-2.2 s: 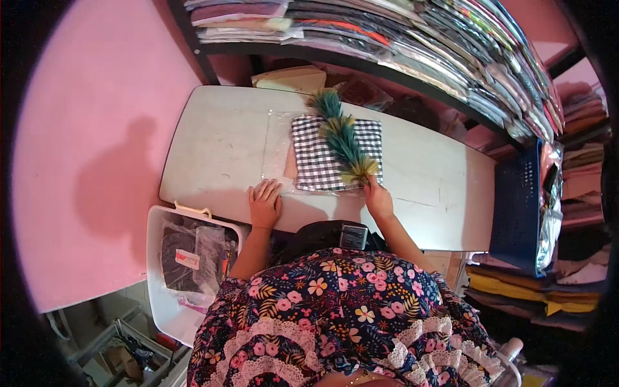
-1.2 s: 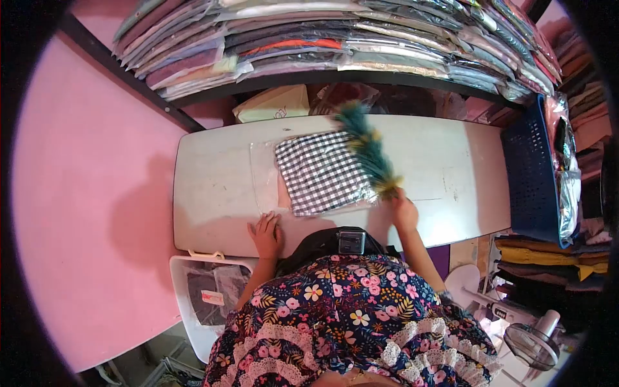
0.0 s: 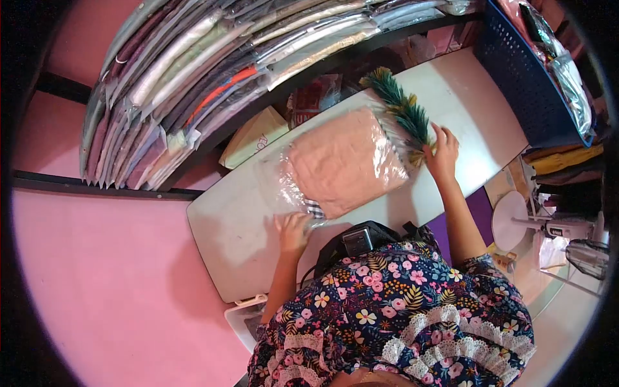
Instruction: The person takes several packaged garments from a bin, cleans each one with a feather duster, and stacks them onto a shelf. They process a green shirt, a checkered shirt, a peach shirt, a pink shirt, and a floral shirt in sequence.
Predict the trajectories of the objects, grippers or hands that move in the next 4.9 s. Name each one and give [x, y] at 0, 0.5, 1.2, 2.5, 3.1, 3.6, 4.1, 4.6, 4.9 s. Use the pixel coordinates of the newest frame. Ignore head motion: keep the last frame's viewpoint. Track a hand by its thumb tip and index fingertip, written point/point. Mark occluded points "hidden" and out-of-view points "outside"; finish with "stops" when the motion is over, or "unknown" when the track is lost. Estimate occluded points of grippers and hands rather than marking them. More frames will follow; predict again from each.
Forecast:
green and yellow feather duster: [406, 116] [372, 124] [333, 159] [304, 199] [385, 118] [386, 124] [354, 143] [323, 205] [317, 182]
bagged checkered and peach garment: [340, 163] [324, 170] stops
left hand: [310, 229]/[309, 220] [306, 229]/[302, 213] [296, 230]/[292, 217] [309, 224]/[306, 211] [308, 225]/[305, 212] [305, 227]/[303, 213] [307, 225]/[304, 212] stops
right hand: [430, 146]/[434, 125] [404, 181]/[401, 169] [377, 196]/[373, 184] [359, 192]/[352, 183] [413, 160]/[414, 152] [413, 177]/[413, 167] [405, 187]/[401, 178] [384, 208]/[376, 200] [373, 193]/[366, 183]

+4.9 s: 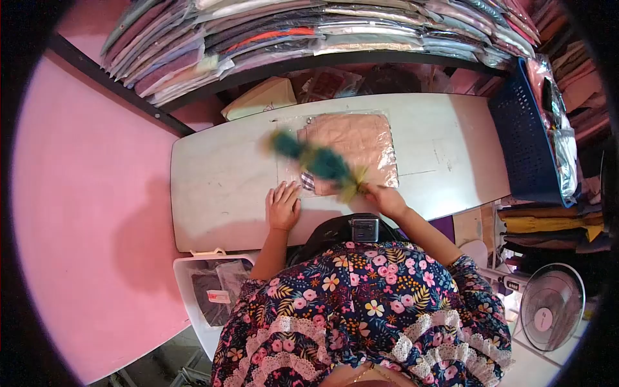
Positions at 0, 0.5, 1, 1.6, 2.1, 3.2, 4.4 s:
green and yellow feather duster: [322, 163] [329, 141] [367, 145] [432, 146] stops
bagged checkered and peach garment: [344, 153] [344, 153] [344, 153] [343, 144] [339, 132] [345, 152] [345, 150]
left hand: [297, 200]/[299, 186] [299, 201]/[301, 186] [304, 204]/[302, 184] [312, 217]/[317, 201] [290, 191]/[299, 178] [304, 186]/[308, 175] [286, 152]/[287, 150]
right hand: [371, 193]/[367, 181] [366, 180]/[364, 168] [402, 193]/[402, 183] [375, 164]/[377, 149] [365, 193]/[361, 185] [381, 187]/[384, 174] [395, 134]/[407, 117]

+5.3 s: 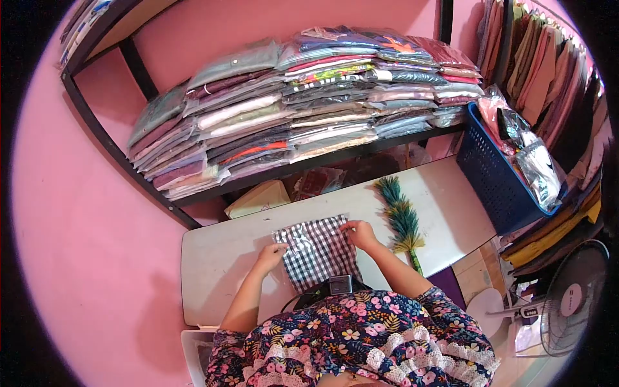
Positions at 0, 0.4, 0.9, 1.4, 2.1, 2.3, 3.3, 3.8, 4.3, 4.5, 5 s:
bagged checkered and peach garment: [317, 252] [303, 192] [238, 130] [138, 94] [164, 99] [160, 102] [154, 105] stops
left hand: [284, 250]/[287, 245] [266, 216]/[268, 203] [184, 166]/[177, 142] [102, 107]/[85, 97] [132, 135]/[131, 117] [130, 137]/[131, 117] [277, 346]/[268, 340] outside/[276, 385] outside outside outside
right hand: [349, 232]/[342, 230] [348, 192]/[340, 177] [293, 126]/[272, 100] [158, 76]/[145, 56] [170, 87]/[173, 73] [152, 97]/[160, 85] [327, 276]/[314, 260] [329, 279]/[313, 263] [298, 315]/[288, 297] [297, 311]/[287, 292] unknown

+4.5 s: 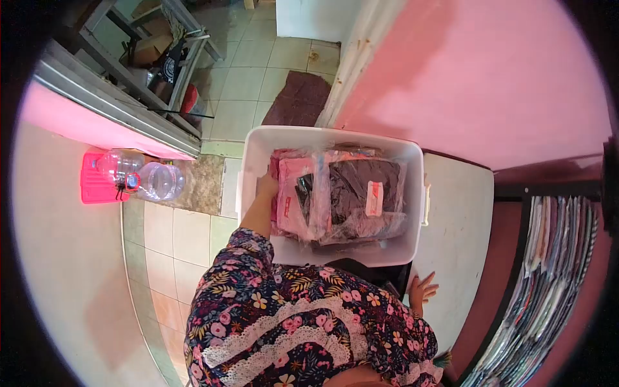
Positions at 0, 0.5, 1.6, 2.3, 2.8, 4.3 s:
green and yellow feather duster: [443, 359] [443, 359] [443, 359] [422, 324] [414, 327] [443, 247]
bagged bright pink garment: [278, 179] [287, 175] [470, 236] [446, 238] [434, 230] [448, 253]
left hand: [279, 177]/[274, 174] [285, 175]/[273, 172] [444, 231]/[446, 186] [431, 217]/[439, 211] [424, 193]/[419, 188] [427, 231]/[445, 219]

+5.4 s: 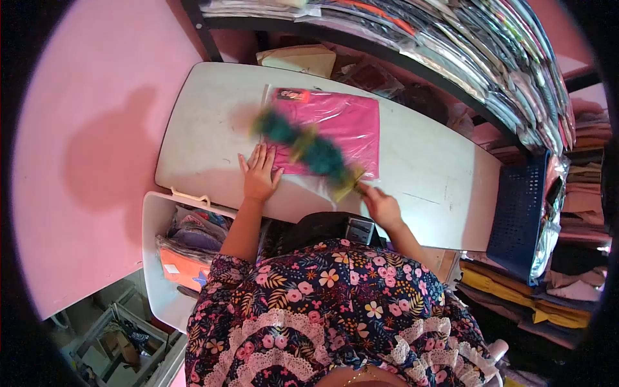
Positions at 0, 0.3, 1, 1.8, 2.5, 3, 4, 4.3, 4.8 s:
green and yellow feather duster: [311, 152] [393, 133] [352, 150] [322, 122] [302, 154] [313, 134] [445, 153] [445, 153] [428, 152]
bagged bright pink garment: [326, 133] [326, 133] [326, 133] [326, 133] [326, 133] [326, 133] [322, 137] [356, 122] [344, 141]
right hand: [367, 198]/[363, 183] [395, 187]/[400, 177] [382, 202]/[388, 202] [355, 169]/[361, 162] [349, 188]/[354, 179] [344, 169]/[351, 161] [363, 126]/[370, 124] [412, 151]/[419, 140] [409, 205]/[421, 195]

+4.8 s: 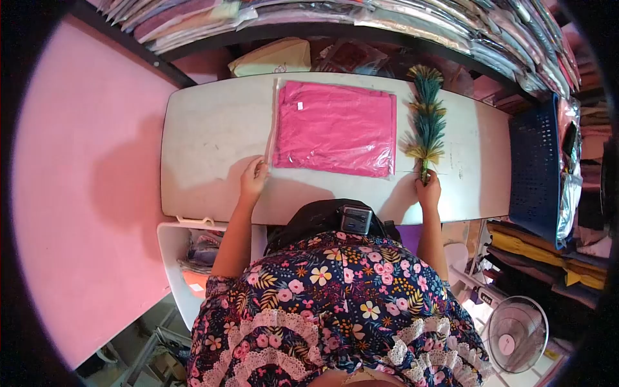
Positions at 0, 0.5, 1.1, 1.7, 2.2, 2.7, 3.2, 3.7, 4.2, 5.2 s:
green and yellow feather duster: [427, 121] [347, 138] [306, 148] [351, 97] [328, 106] [329, 135] [336, 151] [344, 123] [313, 123] [392, 121]
bagged bright pink garment: [335, 129] [331, 128] [324, 131] [324, 131] [324, 131] [324, 131] [324, 131] [324, 131] [324, 131] [367, 124]
left hand: [266, 165]/[262, 157] [270, 161]/[270, 159] [246, 154]/[232, 142] [289, 165]/[277, 141] [288, 166]/[277, 144] [288, 167]/[277, 144] [289, 166]/[279, 143] [292, 164]/[282, 142] [298, 162]/[289, 139] [307, 134]/[296, 113]
right hand: [418, 181]/[429, 168] [386, 194]/[387, 181] [361, 187]/[358, 175] [376, 147]/[378, 134] [367, 158]/[367, 146] [383, 189]/[383, 177] [391, 200]/[389, 186] [386, 177]/[387, 165] [367, 164]/[366, 151] [417, 185]/[421, 173]

